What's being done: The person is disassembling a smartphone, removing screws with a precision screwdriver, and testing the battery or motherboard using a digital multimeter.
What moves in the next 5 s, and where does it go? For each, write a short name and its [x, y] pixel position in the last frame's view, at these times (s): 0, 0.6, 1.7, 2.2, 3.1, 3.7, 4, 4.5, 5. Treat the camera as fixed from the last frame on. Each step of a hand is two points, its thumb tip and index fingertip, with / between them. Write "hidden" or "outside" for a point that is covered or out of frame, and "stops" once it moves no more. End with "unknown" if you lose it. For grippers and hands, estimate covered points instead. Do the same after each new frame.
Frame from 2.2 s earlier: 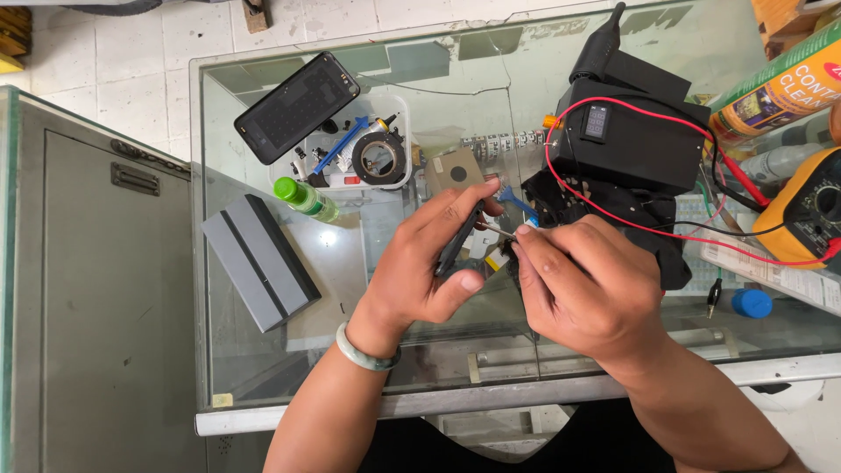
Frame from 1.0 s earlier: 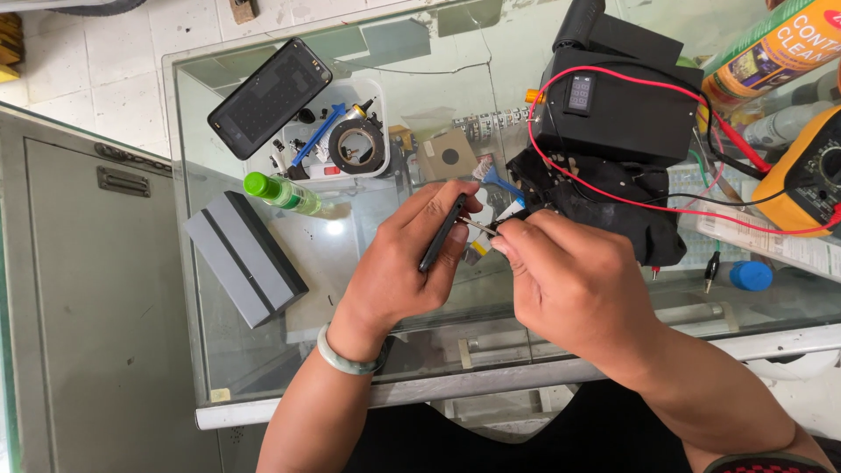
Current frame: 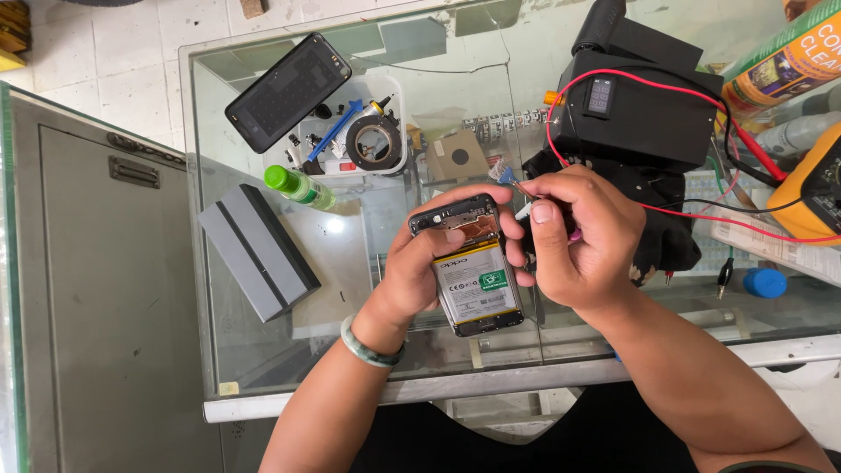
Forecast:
opened smartphone with exposed battery: [468, 265] [474, 272] [464, 269] [454, 261] [453, 256] [454, 256] [456, 256] [457, 257] [457, 263]
precision screwdriver with pink cap: [559, 221] [552, 208] [550, 173] [551, 201] [550, 257] [550, 257] [555, 258] [555, 261] [565, 263]
left hand: [465, 236]/[510, 199] [476, 249]/[516, 204] [459, 241]/[504, 202] [442, 233]/[485, 191] [440, 234]/[481, 190] [448, 239]/[485, 194] [455, 244]/[488, 199] [460, 244]/[490, 201] [455, 233]/[491, 198]
right hand: [546, 198]/[531, 194] [519, 198]/[510, 204] [543, 194]/[548, 159] [541, 196]/[553, 185] [550, 247]/[531, 234] [562, 246]/[531, 236] [567, 243]/[533, 236] [564, 244]/[533, 242] [586, 259]/[545, 236]

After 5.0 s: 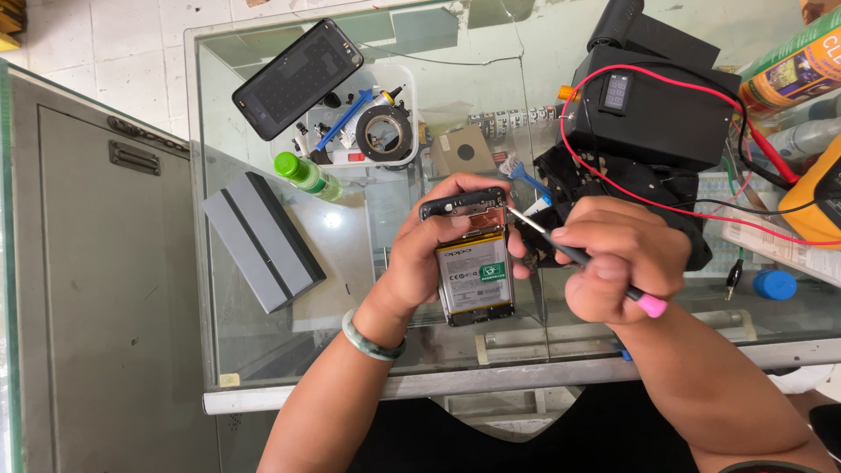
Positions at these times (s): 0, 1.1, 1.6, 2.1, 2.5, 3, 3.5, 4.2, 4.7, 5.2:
opened smartphone with exposed battery: [469, 258] [471, 256] [473, 255] [473, 255] [475, 256] [466, 255] [443, 241] [444, 296] [462, 344] [447, 255]
precision screwdriver with pink cap: [583, 260] [573, 257] [575, 261] [573, 261] [577, 261] [564, 248] [595, 126] [638, 121] [567, 107] [583, 122]
left hand: [468, 227]/[506, 192] [473, 237]/[509, 197] [481, 238]/[509, 198] [483, 238]/[510, 203] [488, 240]/[513, 208] [414, 205]/[504, 198] [396, 166]/[473, 149] [434, 261]/[498, 184] [507, 328]/[545, 222] [354, 174]/[463, 136]
right hand: [607, 256]/[561, 232] [554, 243]/[545, 235] [555, 242]/[539, 237] [549, 242]/[532, 235] [550, 241]/[536, 236] [540, 238]/[524, 225] [652, 170]/[580, 85] [750, 181]/[635, 72] [678, 135]/[564, 65] [692, 150]/[584, 76]

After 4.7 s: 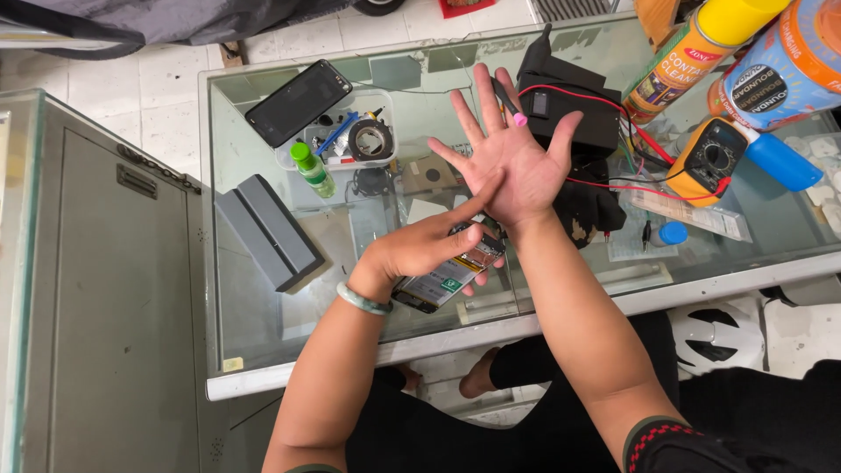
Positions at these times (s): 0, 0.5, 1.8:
opened smartphone with exposed battery: [449, 269] [431, 210] [396, 191]
small white tube with yellow end: [474, 219] [474, 219] [494, 178]
left hand: [482, 233]/[501, 177] [359, 143]/[436, 120] [304, 139]/[381, 103]
right hand: [581, 112]/[501, 70] [588, 114]/[514, 73] [502, 216]/[517, 197]

